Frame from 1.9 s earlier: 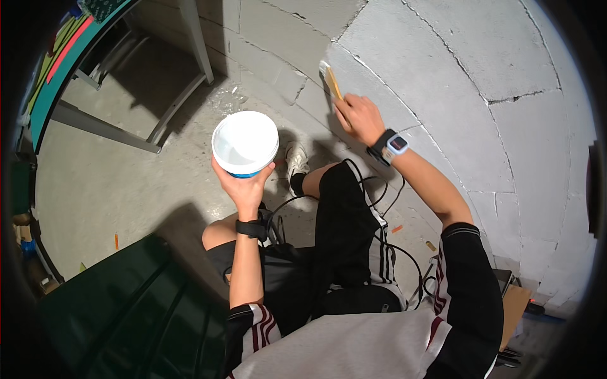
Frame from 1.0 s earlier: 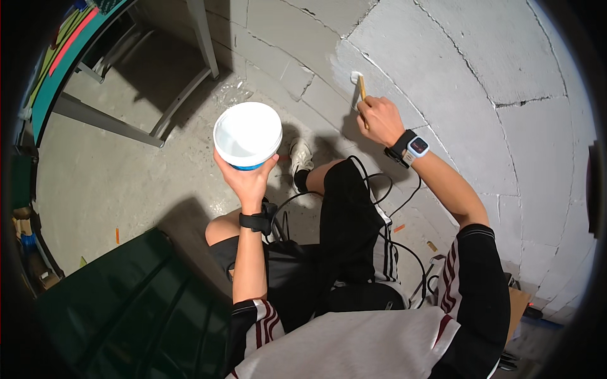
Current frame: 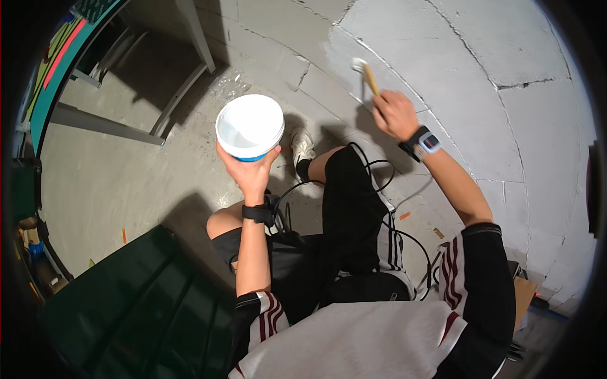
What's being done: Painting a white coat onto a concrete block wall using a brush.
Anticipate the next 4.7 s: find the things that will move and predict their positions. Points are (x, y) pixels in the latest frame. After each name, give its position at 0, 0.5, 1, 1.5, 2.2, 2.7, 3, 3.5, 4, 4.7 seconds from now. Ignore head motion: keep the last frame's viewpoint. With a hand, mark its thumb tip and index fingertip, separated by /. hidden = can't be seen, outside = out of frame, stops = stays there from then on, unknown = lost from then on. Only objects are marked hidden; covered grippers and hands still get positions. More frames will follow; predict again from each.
white and blue paint tub: (249, 128) (253, 128) (258, 129) (254, 126) (256, 127) (250, 130) (252, 128) (248, 131) (253, 132) (262, 134)
wooden-handled paintbrush: (372, 82) (342, 77) (353, 92) (390, 121) (368, 105) (337, 82) (370, 107) (352, 76) (347, 68) (453, 147)
right hand: (376, 109)/(378, 104) (347, 100)/(348, 97) (360, 118)/(358, 111) (390, 140)/(387, 135) (371, 116)/(367, 103) (342, 104)/(347, 105) (366, 128)/(370, 128) (358, 101)/(357, 95) (352, 96)/(351, 89) (457, 170)/(459, 156)

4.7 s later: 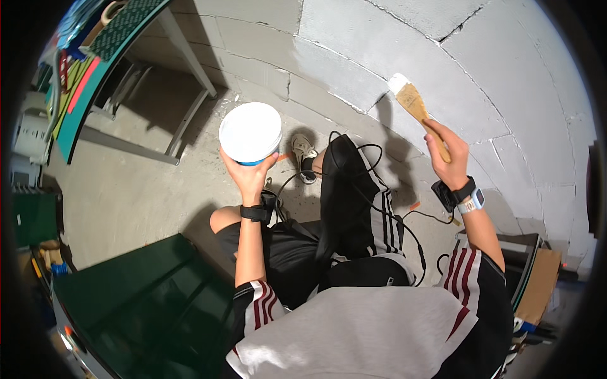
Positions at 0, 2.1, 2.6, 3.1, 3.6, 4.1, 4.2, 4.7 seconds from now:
white and blue paint tub: (250, 134) (346, 192) (337, 194) (316, 176) (297, 135) (277, 121) (266, 122) (246, 135)
wooden-handled paintbrush: (418, 113) (384, 204) (373, 221) (380, 161) (363, 121) (340, 81) (337, 82) (327, 80)
left hand: (277, 152)/(231, 135) (359, 219)/(299, 178) (353, 227)/(287, 182) (341, 205)/(270, 169) (325, 162)/(261, 130) (298, 145)/(249, 121) (290, 144)/(240, 124) (271, 151)/(225, 139)
right hand: (429, 134)/(426, 120) (390, 209)/(383, 206) (386, 226)/(376, 227) (416, 162)/(393, 158) (401, 118)/(377, 114) (369, 83)/(356, 83) (360, 84)/(350, 84) (345, 84)/(339, 87)

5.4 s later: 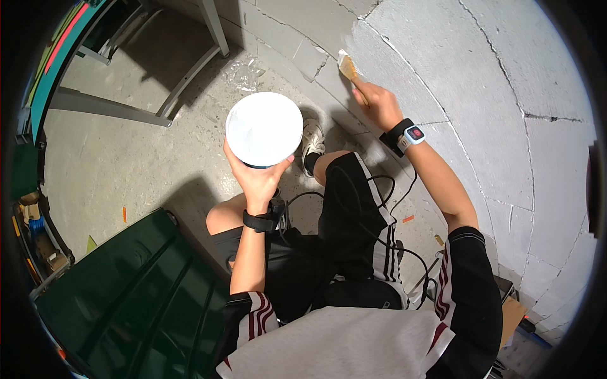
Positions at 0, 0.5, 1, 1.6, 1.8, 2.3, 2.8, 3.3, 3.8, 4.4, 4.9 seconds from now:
wooden-handled paintbrush: (353, 75) (355, 84) (378, 97) (355, 75) (362, 80) (355, 87) (364, 99) (362, 92) (342, 76) (372, 103) (376, 101)
right hand: (356, 92)/(353, 81) (363, 104)/(360, 97) (376, 119)/(378, 118) (363, 100)/(363, 102) (370, 106)/(370, 107) (359, 108)/(359, 108) (365, 120)/(368, 122) (360, 113)/(361, 112) (350, 101)/(348, 95) (370, 124)/(372, 127) (374, 130)/(375, 128)

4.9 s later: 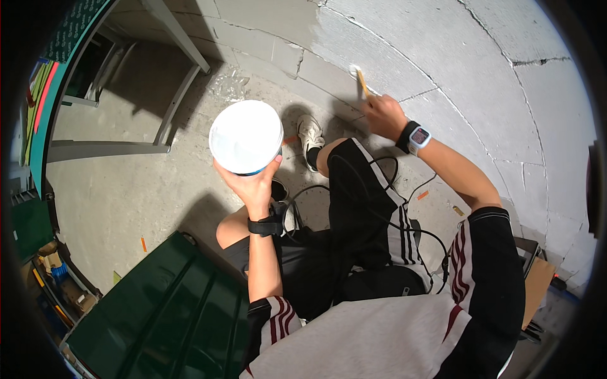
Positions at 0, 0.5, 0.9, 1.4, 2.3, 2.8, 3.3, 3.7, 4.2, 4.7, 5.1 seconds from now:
wooden-handled paintbrush: (362, 84) (338, 81) (372, 90) (369, 94) (349, 70) (329, 67) (339, 72) (343, 61) (353, 58) (362, 55) (352, 68)
right hand: (367, 113)/(368, 112) (342, 106)/(346, 104) (370, 115)/(369, 112) (376, 117)/(376, 114) (361, 92)/(360, 90) (345, 87)/(344, 86) (353, 93)/(351, 87) (350, 87)/(349, 81) (363, 83)/(360, 76) (371, 81)/(370, 74) (363, 88)/(362, 82)

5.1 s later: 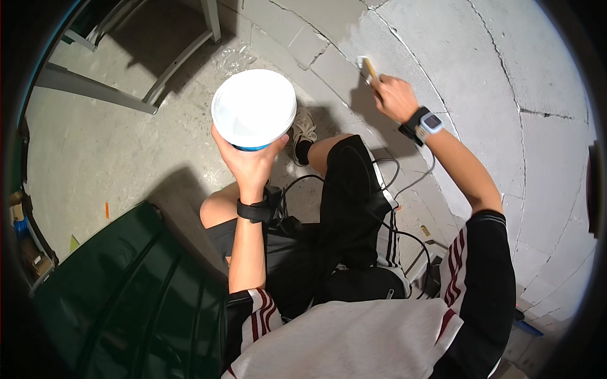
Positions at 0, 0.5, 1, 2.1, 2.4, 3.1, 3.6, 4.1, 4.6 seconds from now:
wooden-handled paintbrush: (372, 73) (372, 70) (372, 83) (417, 108) (405, 88) (400, 115) (433, 119) (416, 101) (455, 171)
left hand: (285, 135)/(227, 109) (289, 135)/(231, 108) (290, 137)/(231, 110) (293, 137)/(235, 108) (288, 135)/(234, 108) (281, 138)/(230, 114) (292, 138)/(242, 109) (282, 129)/(238, 103) (282, 128)/(240, 99)
right hand: (377, 94)/(377, 88) (381, 93)/(379, 87) (378, 105)/(378, 99) (416, 127)/(416, 121) (409, 113)/(408, 107) (400, 130)/(400, 128) (430, 136)/(428, 132) (415, 125)/(413, 115) (446, 181)/(451, 171)

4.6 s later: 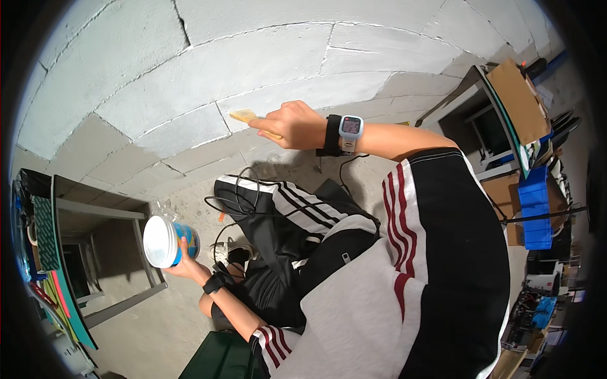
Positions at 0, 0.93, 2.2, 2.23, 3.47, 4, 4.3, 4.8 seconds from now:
white and blue paint tub: (169, 242) (178, 303) (187, 288) (187, 285) (197, 274) (199, 280) (200, 287) (203, 289)
wooden-handled paintbrush: (254, 122) (254, 135) (198, 114) (193, 116) (189, 258) (195, 274) (200, 287) (216, 297)
left hand: (181, 237)/(157, 248) (197, 300)/(176, 306) (221, 285)/(183, 306) (221, 283)/(181, 305) (226, 269)/(171, 309) (232, 275)/(176, 310) (236, 280)/(175, 318) (241, 283)/(177, 321)
right hand: (260, 135)/(252, 127) (262, 144)/(258, 138) (218, 110)/(210, 109) (217, 107)/(208, 108) (184, 248)/(185, 248) (202, 270)/(188, 270) (209, 279)/(193, 288) (228, 281)/(215, 297)

